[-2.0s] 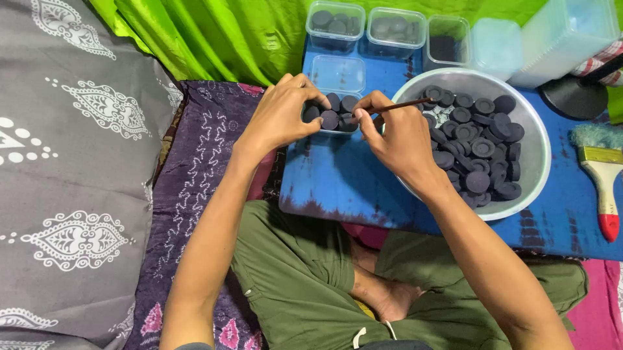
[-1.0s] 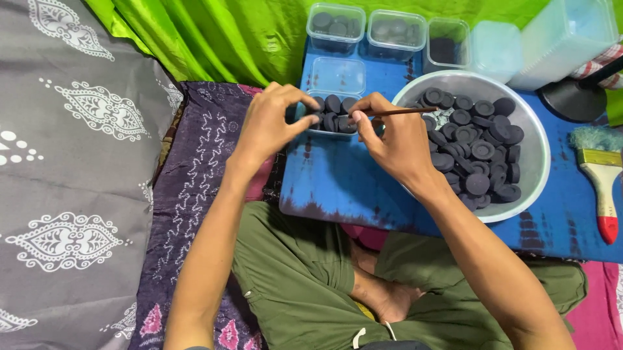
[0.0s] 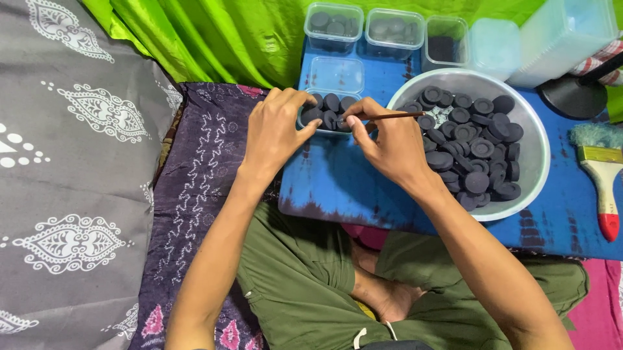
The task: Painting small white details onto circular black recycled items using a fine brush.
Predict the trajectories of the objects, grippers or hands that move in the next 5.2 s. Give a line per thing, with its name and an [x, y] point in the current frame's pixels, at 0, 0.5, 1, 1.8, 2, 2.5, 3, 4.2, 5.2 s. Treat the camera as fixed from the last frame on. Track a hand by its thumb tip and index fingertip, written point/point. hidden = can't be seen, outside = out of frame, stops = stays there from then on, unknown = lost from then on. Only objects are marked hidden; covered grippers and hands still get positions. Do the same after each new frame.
fine brown-handled paintbrush: [383, 116] [382, 116] [383, 117] [383, 115] [380, 118] [380, 113] [396, 111] [378, 112] [528, 96]
left hand: [315, 125]/[312, 106] [310, 126]/[314, 112] [314, 124]/[311, 108] [313, 126]/[317, 113] [307, 125]/[314, 115] [310, 124]/[313, 105] [330, 135]/[329, 117] [318, 113]/[325, 87] [424, 104]/[429, 96]
right hand: [353, 118]/[351, 116] [354, 117]/[349, 115] [354, 118]/[350, 118] [352, 118]/[347, 116] [353, 120]/[347, 119] [353, 118]/[348, 113] [366, 118]/[361, 112] [351, 114]/[341, 111] [527, 98]/[534, 91]

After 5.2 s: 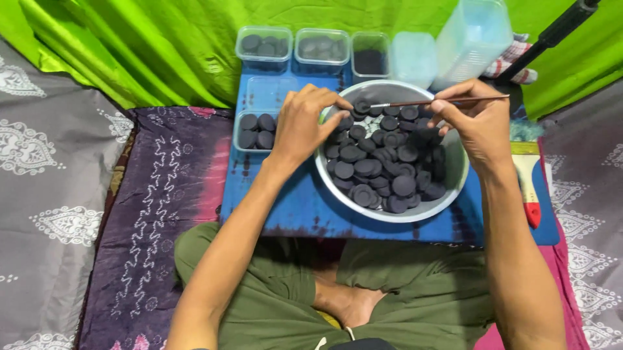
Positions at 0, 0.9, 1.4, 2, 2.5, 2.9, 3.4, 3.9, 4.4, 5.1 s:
fine brown-handled paintbrush: [436, 101] [416, 91] [400, 109] [382, 122] stops
clear plastic lid: [272, 94] [272, 94] [272, 94] [272, 94] [277, 92] [275, 93] [272, 120] [269, 137] stops
left hand: [346, 118]/[348, 110] [377, 111]/[378, 98] [358, 111]/[365, 107] [254, 90]/[258, 71] [265, 113]/[267, 91] [257, 97]/[259, 69] [256, 147]/[266, 89] [262, 168]/[263, 113] [275, 166]/[267, 109] [275, 161]/[267, 115]
right hand: [435, 103]/[441, 96] [415, 103]/[418, 94] [414, 112]/[414, 107] [322, 96]/[316, 82] [300, 111]/[290, 89] [300, 111]/[286, 87] [292, 145]/[286, 109] [289, 161]/[282, 133] [285, 163]/[275, 135] [285, 166]/[277, 116]

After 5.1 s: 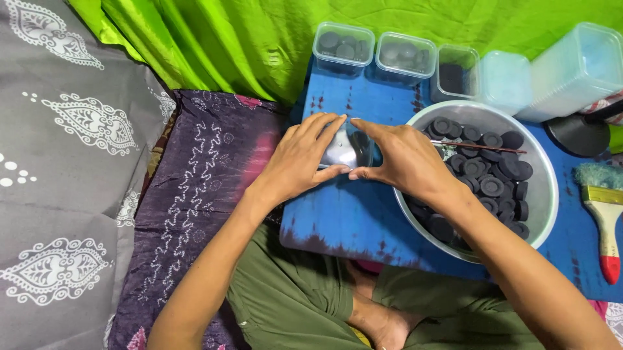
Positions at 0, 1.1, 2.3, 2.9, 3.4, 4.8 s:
clear plastic tub filled with black discs: [340, 152] [340, 152] [337, 153] [341, 125] [349, 39] [338, 29]
clear plastic lid: [340, 146] [329, 143] [336, 147] [340, 120] [349, 30] [339, 19]
left hand: [346, 169]/[344, 119] [326, 150]/[326, 114] [321, 180]/[311, 119] [320, 150]/[316, 87] [331, 64]/outside [464, 107]/[511, 110]
right hand: [356, 177]/[355, 121] [335, 146]/[336, 116] [357, 181]/[350, 120] [365, 152]/[357, 88] [366, 63]/[369, 14] [525, 149]/[528, 112]

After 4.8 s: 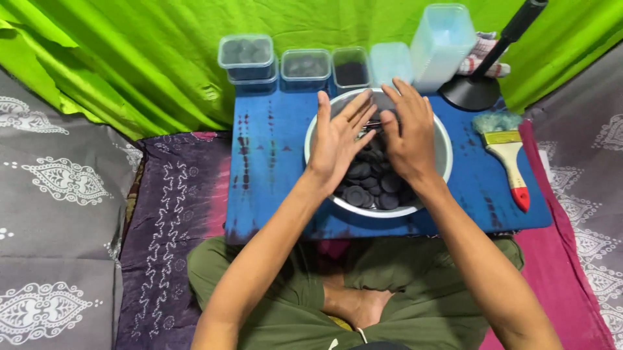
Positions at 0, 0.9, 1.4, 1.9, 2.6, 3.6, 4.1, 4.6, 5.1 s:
fine brown-handled paintbrush: [382, 122] [382, 122] [382, 122] [382, 122] [382, 122] [382, 122] [380, 124] [377, 85] [389, 85]
empty clear plastic tub: [449, 28] [449, 28] [449, 31] [442, 20] [248, 148] stops
left hand: [315, 94]/[369, 89] [436, 58]/[431, 32] [435, 49]/[432, 24] [452, 60]/outside [247, 172]/[228, 109] [270, 147]/[262, 105] [350, 133]/[350, 123] [345, 89]/[345, 83] [353, 93]/[353, 89]
right hand: [381, 114]/[381, 86] [458, 50]/[478, 25] [459, 51]/[481, 20] [469, 39]/outside [271, 162]/[254, 123] [337, 120]/[333, 112] [377, 129]/[377, 123] [400, 72]/[402, 69] [395, 81]/[392, 74]

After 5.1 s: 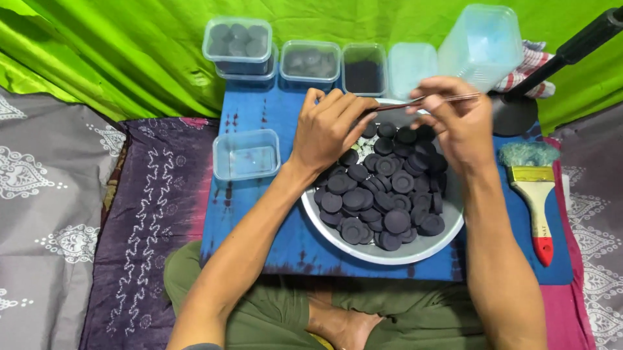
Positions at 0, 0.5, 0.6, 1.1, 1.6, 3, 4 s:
fine brown-handled paintbrush: [421, 102] [435, 92] [436, 94] [413, 84] [424, 142] [408, 125] [443, 149]
small black round disc: hidden hidden hidden hidden [340, 157] [350, 160] [351, 137]
left hand: [375, 110]/[375, 104] [356, 121]/[358, 112] [343, 121]/[343, 112] [321, 152]/[336, 142] [350, 174]/[345, 148] [359, 178]/[351, 146] [357, 150]/[359, 120]
right hand: [428, 96]/[426, 86] [438, 92]/[418, 93] [427, 101]/[415, 91] [394, 93]/[378, 104] [393, 151]/[377, 148] [362, 152]/[359, 163] [400, 134]/[385, 131]

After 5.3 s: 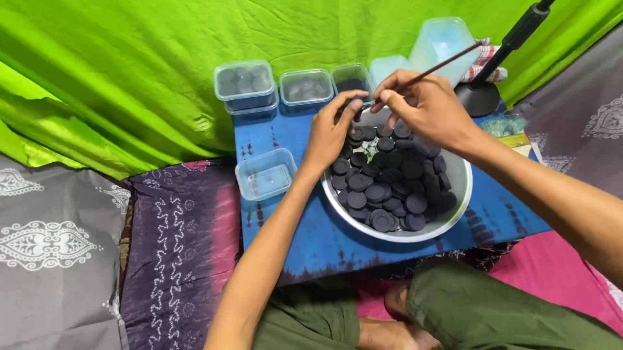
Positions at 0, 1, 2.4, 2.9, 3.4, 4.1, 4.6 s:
fine brown-handled paintbrush: [423, 75] [414, 66] [437, 85] [437, 88] [435, 87] [435, 87] [440, 88]
right hand: [386, 95]/[378, 98] [383, 77]/[371, 86] [396, 94]/[387, 97] [394, 92]/[385, 96] [394, 92]/[384, 96] [396, 95]/[388, 100] [401, 92]/[390, 94]

